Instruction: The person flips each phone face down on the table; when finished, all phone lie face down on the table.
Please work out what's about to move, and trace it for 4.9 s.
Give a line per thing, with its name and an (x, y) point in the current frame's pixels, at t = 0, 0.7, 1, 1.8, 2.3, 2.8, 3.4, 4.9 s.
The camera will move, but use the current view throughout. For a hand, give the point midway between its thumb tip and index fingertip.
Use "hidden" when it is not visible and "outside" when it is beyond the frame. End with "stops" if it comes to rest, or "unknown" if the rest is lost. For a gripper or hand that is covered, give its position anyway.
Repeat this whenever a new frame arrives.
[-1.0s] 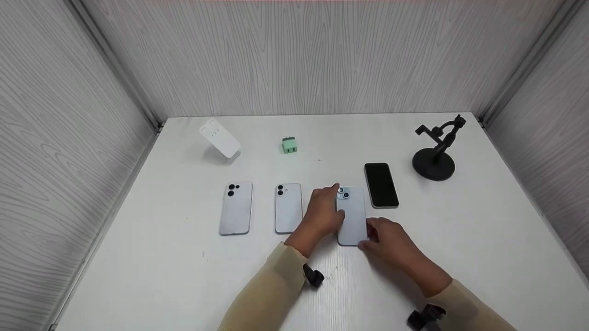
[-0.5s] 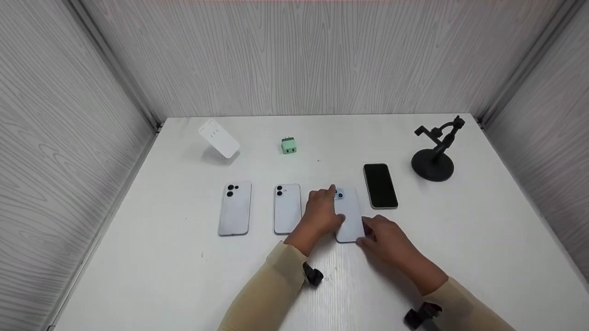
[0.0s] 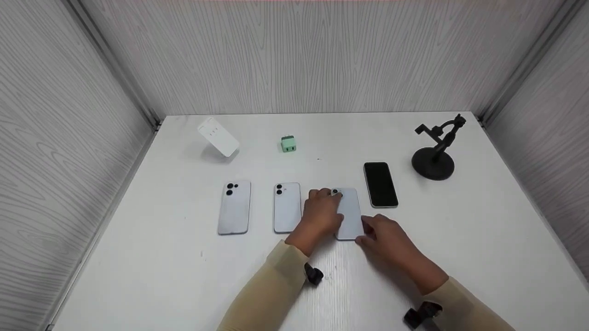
mint green phone with black screen: (380, 185) (380, 185) (379, 184) (390, 189) (406, 208) (408, 210) (407, 212) (402, 209)
left hand: (336, 199) (338, 200) (338, 200) (338, 200) (338, 200) (341, 190) (397, 176) (385, 174)
right hand: (355, 227) (382, 195) (379, 195) (398, 203) (413, 218) (415, 221) (412, 221) (413, 226)

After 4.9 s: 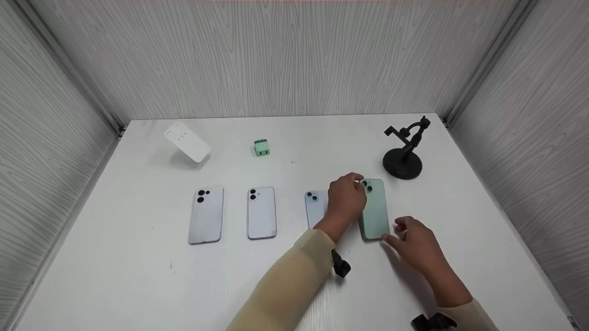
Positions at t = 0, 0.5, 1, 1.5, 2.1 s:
left hand: (357, 176) (360, 177) (361, 179) (362, 187) (360, 193)

